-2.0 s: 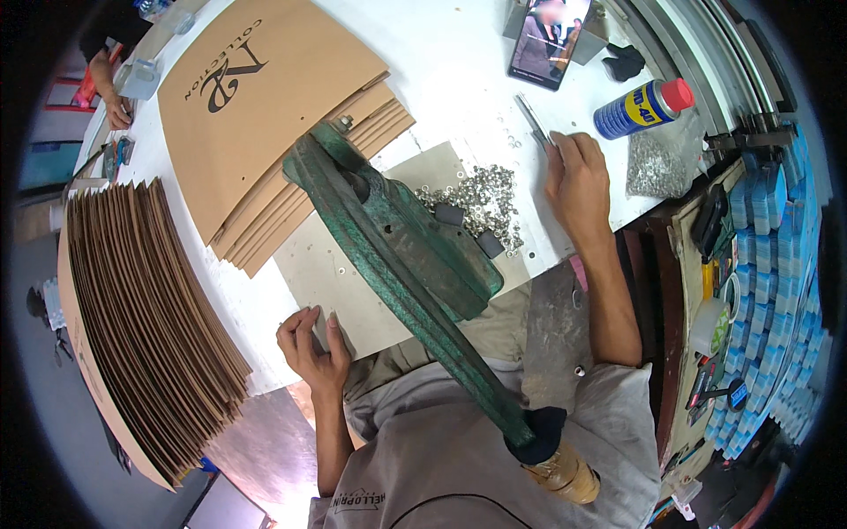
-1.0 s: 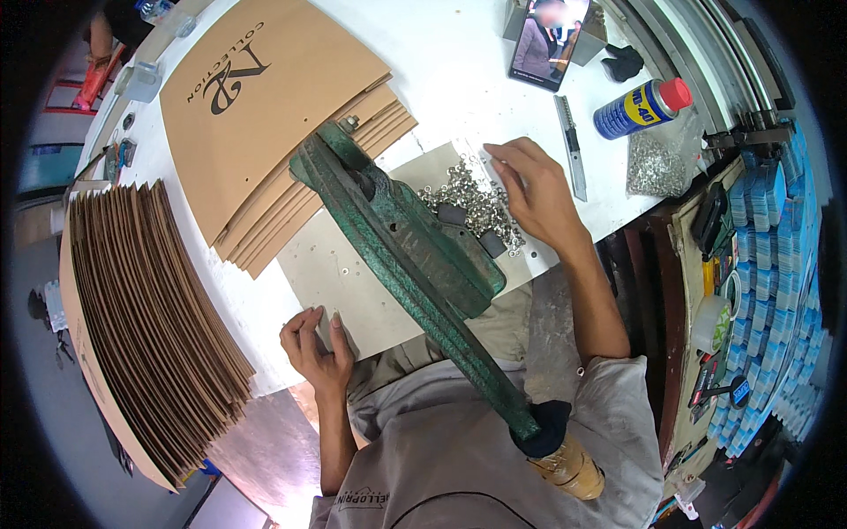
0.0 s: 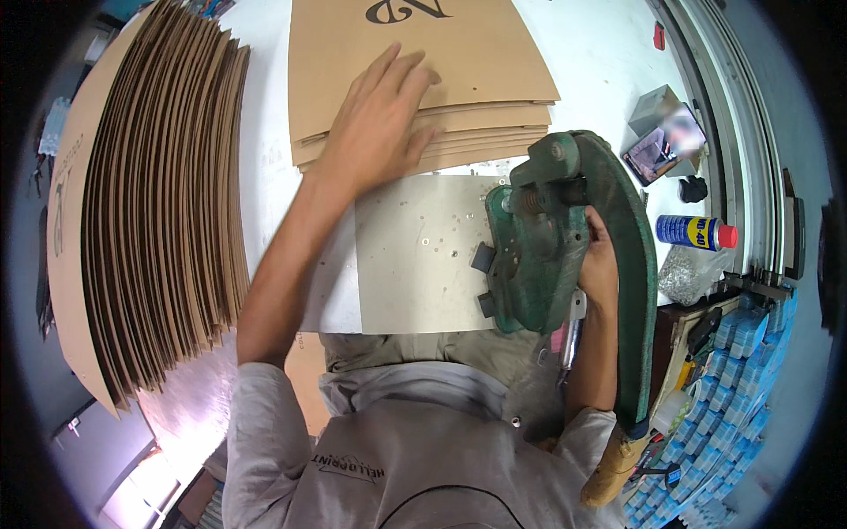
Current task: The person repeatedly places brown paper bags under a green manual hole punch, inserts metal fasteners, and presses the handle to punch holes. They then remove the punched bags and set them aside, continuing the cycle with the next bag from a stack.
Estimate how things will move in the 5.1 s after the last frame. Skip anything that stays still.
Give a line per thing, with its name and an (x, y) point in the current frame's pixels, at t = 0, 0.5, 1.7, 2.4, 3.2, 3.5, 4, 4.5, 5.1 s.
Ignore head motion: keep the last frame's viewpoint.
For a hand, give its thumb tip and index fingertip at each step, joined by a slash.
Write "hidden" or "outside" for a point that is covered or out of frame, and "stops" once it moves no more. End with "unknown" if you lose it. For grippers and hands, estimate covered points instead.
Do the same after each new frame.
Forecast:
brown paper bag with logo: (413, 46) (410, 70) (433, 132) (427, 128) (425, 107) (428, 109) (443, 110) (486, 108) (502, 110)
green punch press lever with taped handle: (635, 278) (635, 278) (635, 278) (605, 312) (655, 280) stops
left hand: (434, 114)/(433, 74) (437, 113)/(463, 99) (505, 214)/(505, 197) (502, 213)/(502, 188) (418, 212)/(433, 176) (426, 198)/(446, 166) (424, 188)/(461, 159) (469, 188)/(502, 171) (506, 216)/(508, 192)
right hand: (554, 228)/(562, 213) (550, 219)/(553, 207) (556, 208)/(551, 208) (547, 517)/(544, 438) (588, 247)/(591, 239) (565, 231)/(562, 211) (539, 207)/(540, 178) (555, 171)/(538, 161) (546, 210)/(541, 202)

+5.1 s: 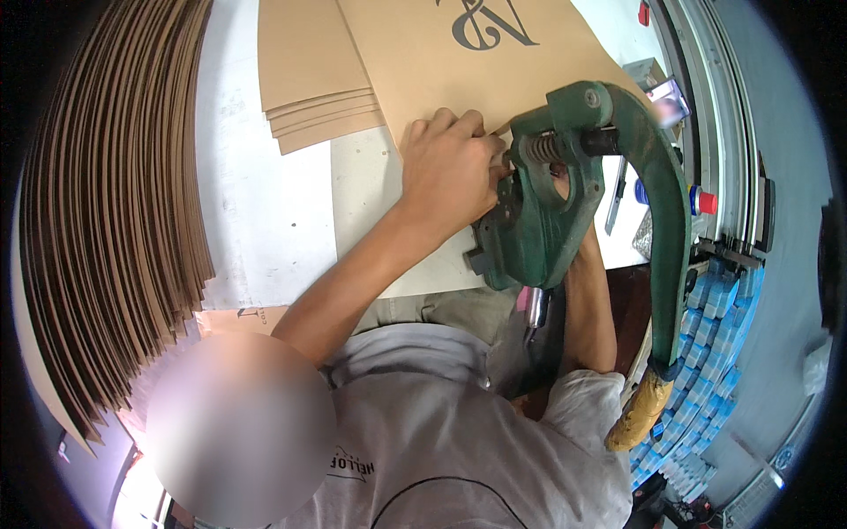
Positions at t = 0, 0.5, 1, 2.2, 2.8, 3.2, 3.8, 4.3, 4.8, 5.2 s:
brown paper bag with logo: (490, 60) (478, 62) outside (403, 46) (410, 75) (399, 47) (390, 19) (416, 29) (452, 40) (460, 41)
green punch press lever with taped handle: (671, 231) (633, 242) (665, 233) (665, 233) (665, 233) (665, 251) (665, 231) stops
left hand: (491, 167)/(493, 143) (492, 163)/(497, 143) (303, 4)/outside (443, 119)/(476, 106) (487, 174)/(485, 151) (479, 145)/(486, 129) (364, 137)/(379, 100) (373, 124)/(427, 93) (408, 125)/(442, 104) (409, 126)/(446, 105)
right hand: (531, 163)/(523, 155) (558, 386)/(564, 352) (566, 193)/(565, 182) (542, 135)/(521, 126) (702, 239)/(688, 183) (677, 353)/(694, 269) (561, 184)/(565, 180) (507, 170)/(517, 142) (523, 178)/(523, 154) (526, 165)/(523, 147)

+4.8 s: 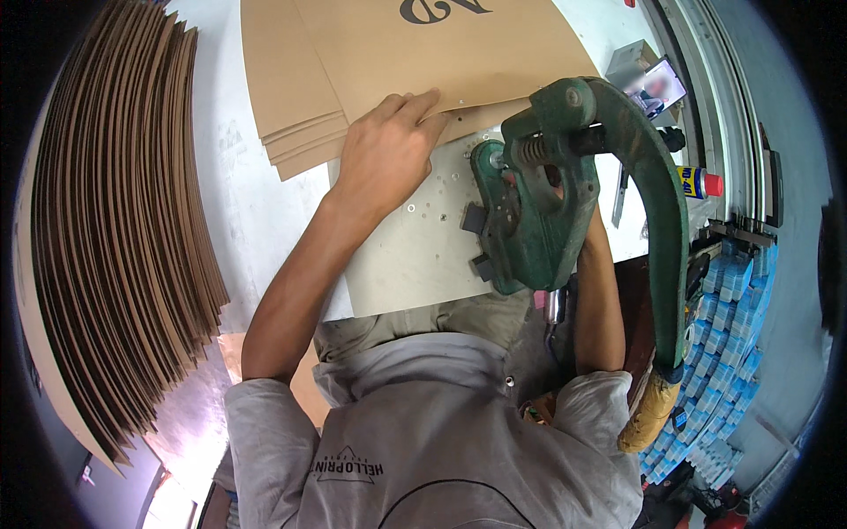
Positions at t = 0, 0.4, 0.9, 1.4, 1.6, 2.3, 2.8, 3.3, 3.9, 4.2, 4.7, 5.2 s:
brown paper bag with logo: (443, 46) (451, 47) (469, 67) (478, 73) (477, 64) hidden (35, 265) hidden hidden hidden hidden hidden
brown paper bag with logo: (285, 66) (285, 66) (285, 66) (285, 66) (285, 66) (285, 66) (285, 66) (285, 66) (382, 29) (405, 70) (416, 83) (408, 86)
green punch press lever with taped handle: (668, 225) (668, 225) (668, 225) (617, 225) (671, 256) (664, 242) (664, 242) (664, 242) (664, 242) (664, 242) (664, 242) (643, 240)
left hand: (407, 138)/(438, 114) (408, 139)/(442, 114) (480, 165)/(492, 147) (500, 178)/(496, 155) (486, 171)/(482, 148) unknown
right hand: (527, 181)/(526, 156) (529, 167)/(525, 149) (547, 159)/(530, 154) (580, 357)/(591, 292) (677, 427)/(676, 313) (555, 198)/(555, 189) (567, 187)/(568, 172) (545, 179)/(545, 172) (537, 157)/(529, 143) (551, 152)/(533, 139) (564, 176)/(555, 169) (605, 365)/(624, 268)

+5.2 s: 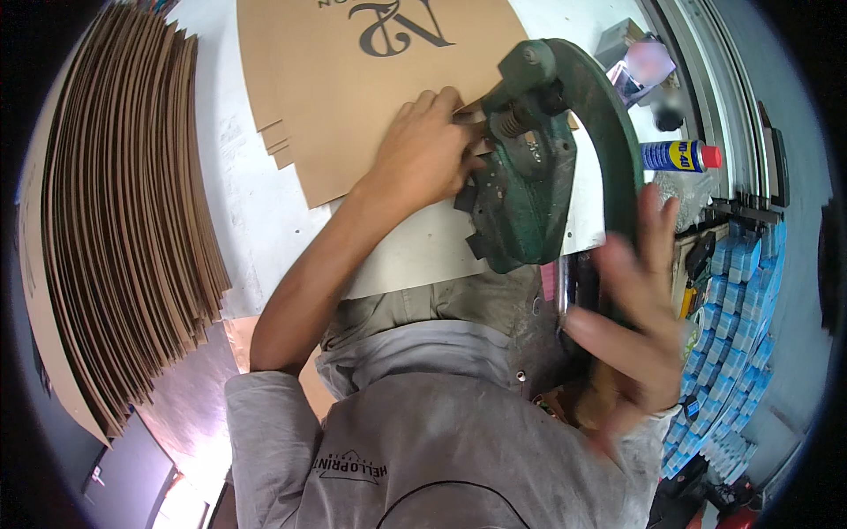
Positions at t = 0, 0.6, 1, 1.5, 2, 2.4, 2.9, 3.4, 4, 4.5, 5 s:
brown paper bag with logo: (390, 73) (377, 61) (403, 51) (457, 61) (460, 65) (433, 24) (342, 50) (363, 56) (386, 62) (405, 75) (396, 83)
green punch press lever with taped handle: (622, 192) (653, 183) (653, 183) (653, 183) (608, 175) (649, 181) (649, 181) (649, 181) (649, 181) (649, 181) (619, 180)
left hand: (474, 153)/(473, 132) (377, 155)/(410, 117) (365, 130)/(402, 100) (474, 143)/(480, 124) (487, 155)/(480, 133) (391, 66)/(391, 60) (411, 101)/(403, 110) (370, 117)/(385, 102) (426, 118)/(451, 93) (485, 148)/(482, 128) (472, 160)/(474, 122)
right hand: (598, 333)/(610, 229) (563, 175)/(562, 168) (502, 157)/(499, 131) (530, 134)/(521, 125) (537, 326)/(543, 249) (612, 165)/(608, 145) (559, 161)/(566, 150) (516, 152)/(517, 127) (545, 118)/(521, 118) (579, 140)/(564, 127) (606, 349)/(631, 238)

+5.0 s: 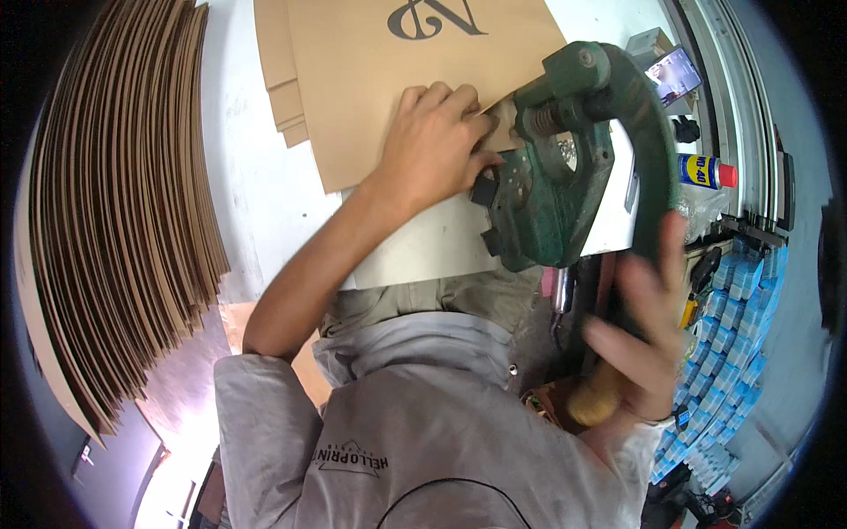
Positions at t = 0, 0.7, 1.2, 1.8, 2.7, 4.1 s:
brown paper bag with logo: (421, 66) (414, 44) (405, 27) (430, 22) (417, 2) (491, 48)
green punch press lever with taped handle: (656, 198) (682, 202) stops
left hand: (495, 154)/(501, 116) (466, 130)/(468, 97) (347, 135)/(394, 93) (376, 106)/(438, 63) (381, 88)/(434, 48) (508, 147)/(501, 126)
right hand: (622, 362)/(657, 255) (578, 171)/(581, 162) (553, 150)/(557, 134) (555, 152)/(557, 133) (549, 151)/(547, 139) (557, 142)/(543, 145)

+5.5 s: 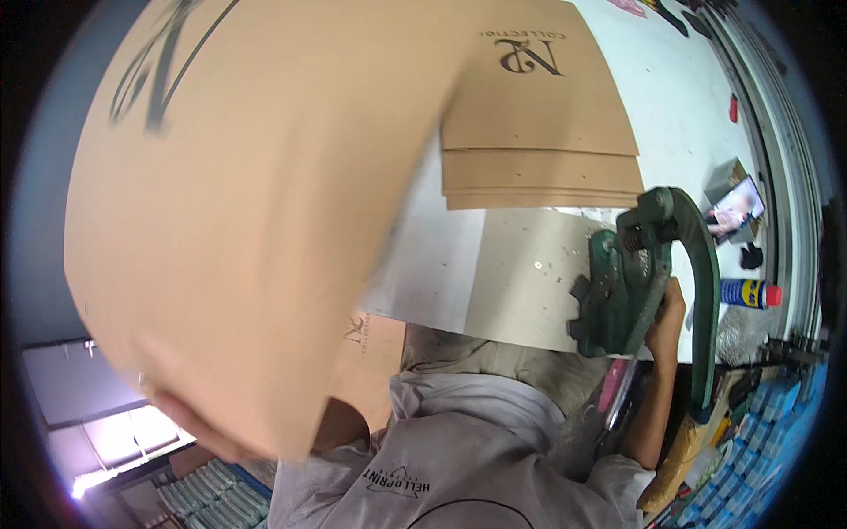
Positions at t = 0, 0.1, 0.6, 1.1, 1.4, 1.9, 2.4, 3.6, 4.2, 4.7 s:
brown paper bag with logo: (245, 192) (173, 199) (198, 148) stops
brown paper bag with logo: (536, 82) (536, 82) (536, 82) (536, 82) (533, 111) (531, 120) (534, 131) (554, 185) (548, 154) (561, 152)
green punch press lever with taped handle: (705, 291) (705, 291) (705, 291) (705, 291) (705, 291) (705, 291) (705, 291) (684, 302) (716, 309) (716, 309)
left hand: (190, 342)/(154, 347) (160, 370)/(133, 373) (148, 385)/(152, 378) (552, 145)/(559, 122) (542, 157)/(556, 146) (536, 176)/(560, 165) (556, 182)/(578, 175) (601, 258)/(603, 241) (533, 225)/(550, 201) (533, 206)/(566, 193)
right hand: (643, 298)/(649, 286) (645, 295)/(649, 286) (655, 284)/(656, 279) (613, 251)/(615, 230) (622, 259)/(626, 236) (619, 258)/(621, 242) (632, 250)/(627, 243) (584, 414)/(609, 349) (661, 292)/(665, 279) (623, 249)/(627, 234)

